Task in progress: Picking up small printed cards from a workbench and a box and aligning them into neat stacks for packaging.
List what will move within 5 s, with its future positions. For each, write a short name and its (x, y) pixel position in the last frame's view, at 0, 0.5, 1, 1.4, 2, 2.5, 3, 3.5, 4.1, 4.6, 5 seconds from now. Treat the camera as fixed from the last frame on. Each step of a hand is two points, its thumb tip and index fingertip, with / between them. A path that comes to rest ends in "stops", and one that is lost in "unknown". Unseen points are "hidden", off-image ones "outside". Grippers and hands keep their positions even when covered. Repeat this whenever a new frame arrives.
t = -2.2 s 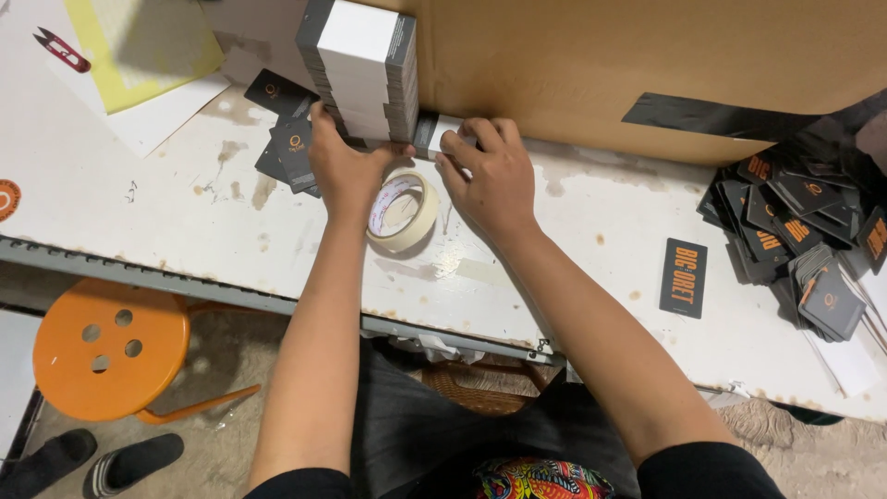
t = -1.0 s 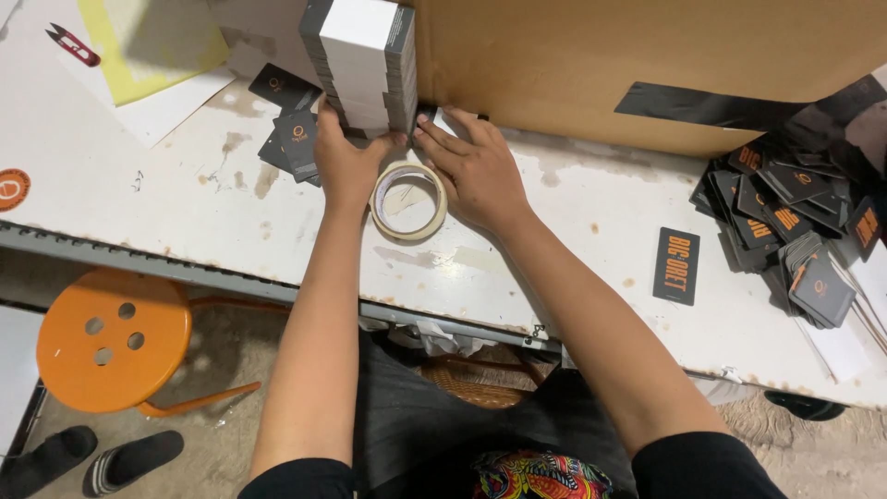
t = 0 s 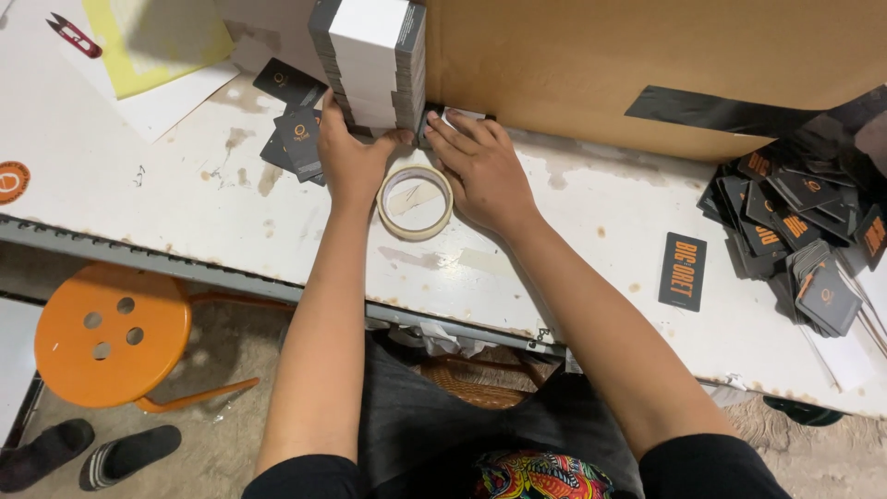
thin stack of black and orange cards: (682, 272) (682, 272) (682, 272) (682, 272) (682, 272) (682, 272) (682, 272) (682, 272) (751, 332) (644, 289) (686, 292)
left hand: (410, 132)/(341, 85) (346, 107)/(268, 49) (363, 69)/outside (329, 106)/(341, 97) (313, 100)/(328, 84) (307, 98)/(341, 72) (326, 113)/(317, 92) (445, 279)/(448, 264) (444, 235)/(443, 226) (492, 260)/(483, 228) (615, 339)/(597, 276)
right hand: (437, 159)/(423, 130) (457, 144)/(453, 98) (490, 147)/(484, 139) (472, 148)/(490, 132) (465, 145)/(476, 137) (428, 163)/(422, 126) (524, 195)/(518, 171) (695, 307)/(697, 292) (723, 352)/(744, 324) (677, 302)/(687, 264) (722, 305)/(717, 282)

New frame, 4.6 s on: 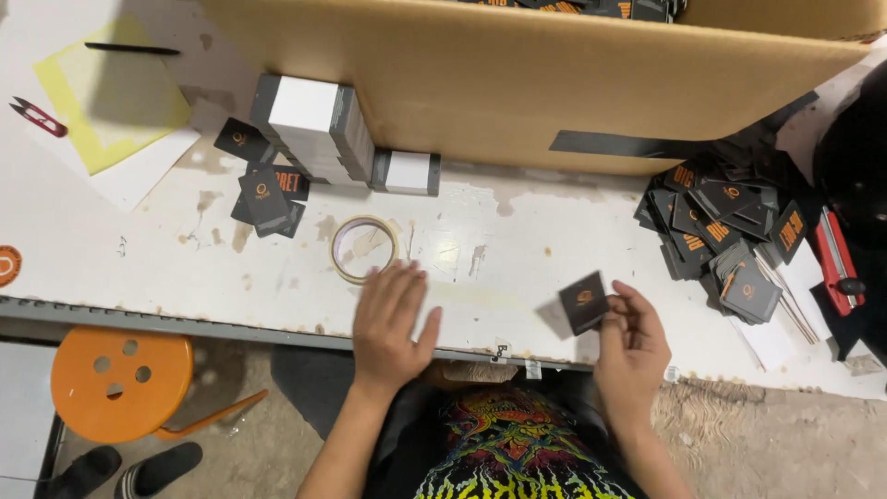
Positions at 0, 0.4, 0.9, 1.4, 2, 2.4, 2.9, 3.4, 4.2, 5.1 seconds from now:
thin stack of black and orange cards: (586, 302) (628, 296) (629, 302) (607, 302) (623, 342) (562, 260) (526, 210) (527, 197) (524, 196) (532, 211)
left hand: (439, 307)/(428, 279) (553, 359)/(536, 305) (554, 368)/(541, 314) (521, 323)/(522, 294) (467, 332)/(494, 322) (589, 303)/(593, 266) (549, 183)/(540, 209) (550, 167)/(552, 200) (535, 159)/(549, 200) (553, 213)/(571, 211)
right hand: (605, 321)/(611, 288) (651, 313)/(644, 294) (652, 312)/(644, 295) (648, 310)/(663, 284) (656, 315)/(649, 290) (563, 231)/(554, 210) (642, 204)/(679, 179) (651, 209)/(684, 216) (714, 204)/(746, 209) outside/(804, 252)

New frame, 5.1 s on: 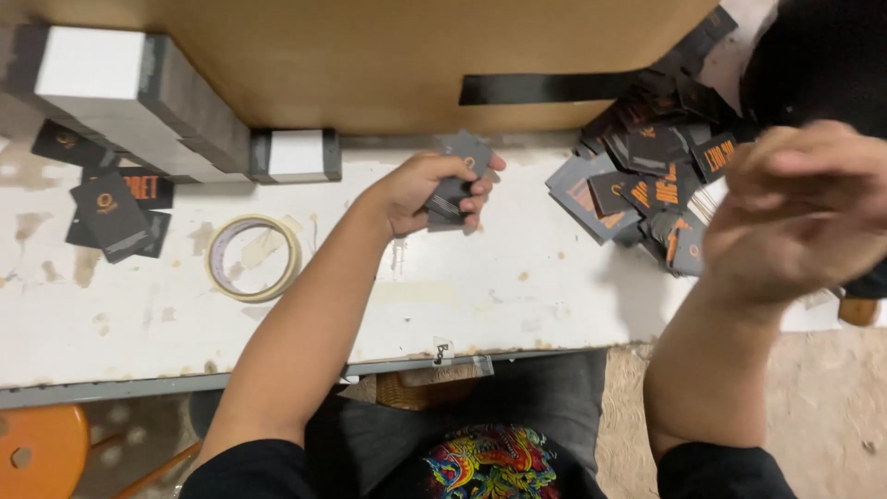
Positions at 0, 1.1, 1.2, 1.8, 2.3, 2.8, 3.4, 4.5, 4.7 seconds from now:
thin stack of black and orange cards: (457, 180) (546, 425) (508, 425) (428, 395) (438, 409) (467, 405) (479, 387) (439, 220) (473, 178)
left hand: (477, 175)/(499, 170) (577, 448)/(567, 436) (542, 439)/(529, 432) (470, 399)/(447, 384) (478, 413)/(462, 401) (458, 385)/(500, 366) (466, 355)/(509, 342) (415, 130)/(494, 214) (381, 116)/(499, 179)

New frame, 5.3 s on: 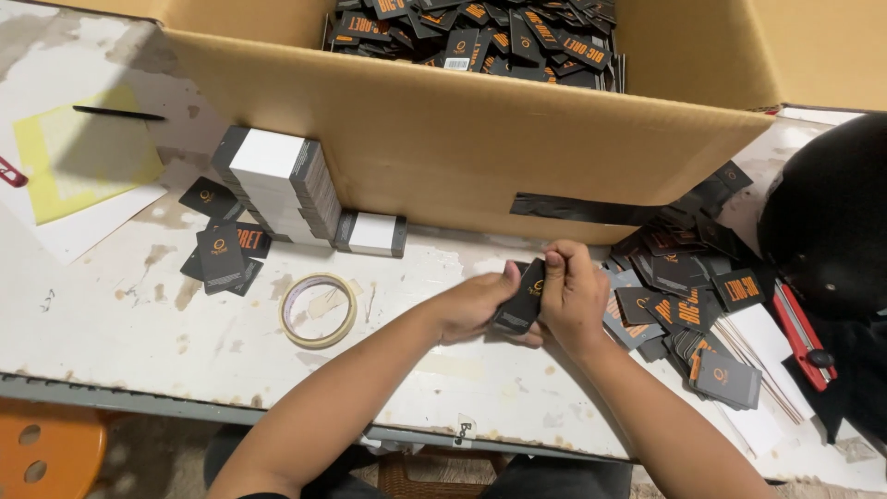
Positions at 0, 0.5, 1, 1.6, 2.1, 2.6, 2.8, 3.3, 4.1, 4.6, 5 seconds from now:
thin stack of black and orange cards: (523, 297) (501, 291) (500, 272) (482, 260) (479, 258) (479, 263) (482, 265) (501, 276) (509, 286) (514, 300) (483, 274)
black card with orange print: (638, 305) (638, 305) (638, 305) (638, 305) (638, 305) (639, 290) (621, 279) (534, 294) (516, 281) hidden hidden
left hand: (523, 267)/(549, 297) (531, 293)/(532, 291) (493, 231)/(527, 258) (447, 212)/(514, 244) (494, 229)/(509, 243) (504, 236)/(505, 240) (500, 237)/(510, 239) (529, 304)/(529, 260) (512, 260)/(534, 260) (517, 268)/(540, 285) (466, 217)/(500, 239)
right hand: (551, 252)/(546, 252) (481, 333)/(508, 240) (479, 313)/(505, 240) (494, 318)/(493, 282) (524, 300)/(566, 325) (631, 303)/(642, 294) (630, 248)/(630, 248) (548, 265)/(543, 265) (517, 280)/(527, 250) (549, 245)/(533, 250) (471, 316)/(482, 290)

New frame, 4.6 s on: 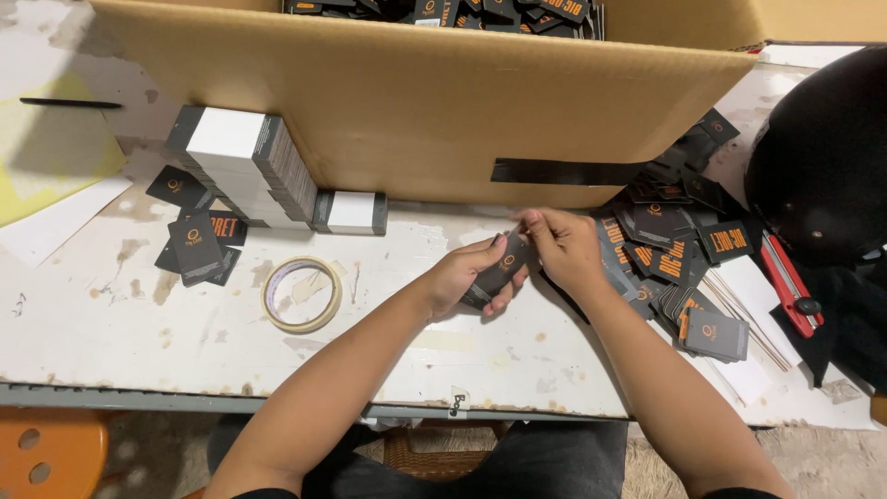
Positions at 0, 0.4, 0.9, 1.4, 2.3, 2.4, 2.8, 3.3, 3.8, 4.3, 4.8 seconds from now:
thin stack of black and orange cards: (499, 270) (465, 245) (488, 259) (491, 257) (481, 242) (483, 241) (480, 240) (505, 285) (503, 276) (495, 271) (495, 266)
black card with orange print: hidden (612, 271) (612, 271) (612, 271) (587, 206) (544, 216) (482, 234) hidden hidden hidden hidden
left hand: (500, 237)/(525, 253) (444, 187)/(480, 209) (478, 214)/(520, 240) (513, 283)/(515, 264) (498, 246)/(511, 236) (495, 247)/(512, 231) (489, 245)/(509, 224) (514, 324)/(523, 296) (513, 319)/(528, 283) (513, 300)/(524, 261) (515, 299)/(524, 265)
right hand: (532, 211)/(516, 218) (455, 289)/(465, 262) (474, 299)/(492, 259) (485, 296)/(503, 270) (592, 210)/(604, 204) (564, 226)/(579, 225) (502, 262)/(508, 266) (507, 283)/(514, 239) (534, 248)/(513, 221) (482, 302)/(490, 221) (502, 315)/(500, 227)

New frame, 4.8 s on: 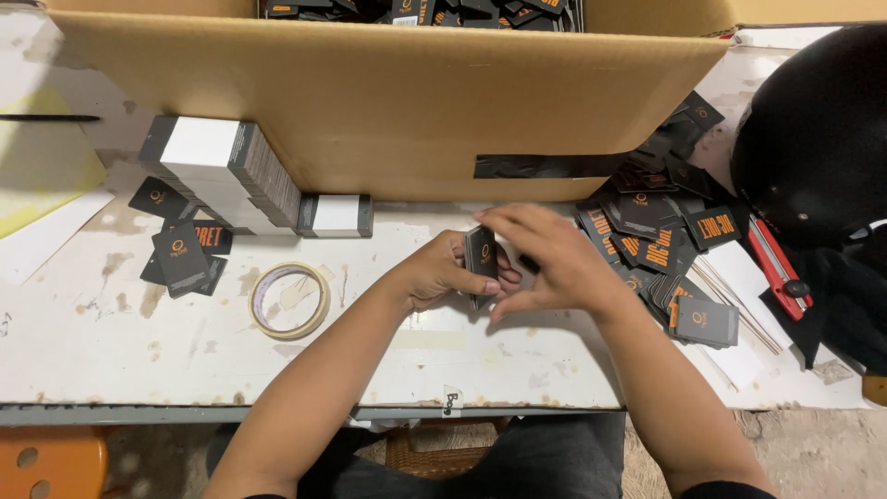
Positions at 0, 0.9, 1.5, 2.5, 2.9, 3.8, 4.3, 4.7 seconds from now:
thin stack of black and orange cards: (480, 263) (472, 252) (461, 239) (471, 275) (467, 259) (467, 241) (466, 229) (467, 240)
black card with orange print: hidden (589, 241) (465, 236) hidden hidden hidden hidden hidden
black card with orange print: hidden (539, 228) (539, 228) (539, 228) (535, 233) (519, 208) (469, 220) hidden
left hand: (500, 295)/(508, 261) (492, 272)/(501, 257) (469, 250)/(482, 228) (498, 292)/(505, 260) (494, 283)/(498, 258) (487, 258)/(493, 223) (502, 263)/(493, 206) (497, 262)/(493, 226)
right hand: (487, 312)/(480, 224) (580, 219)/(589, 202) (476, 293)/(493, 272) (471, 312)/(482, 267) (538, 242)/(545, 213) (532, 216)/(540, 182) (487, 240)/(496, 232) (484, 253)/(506, 240)

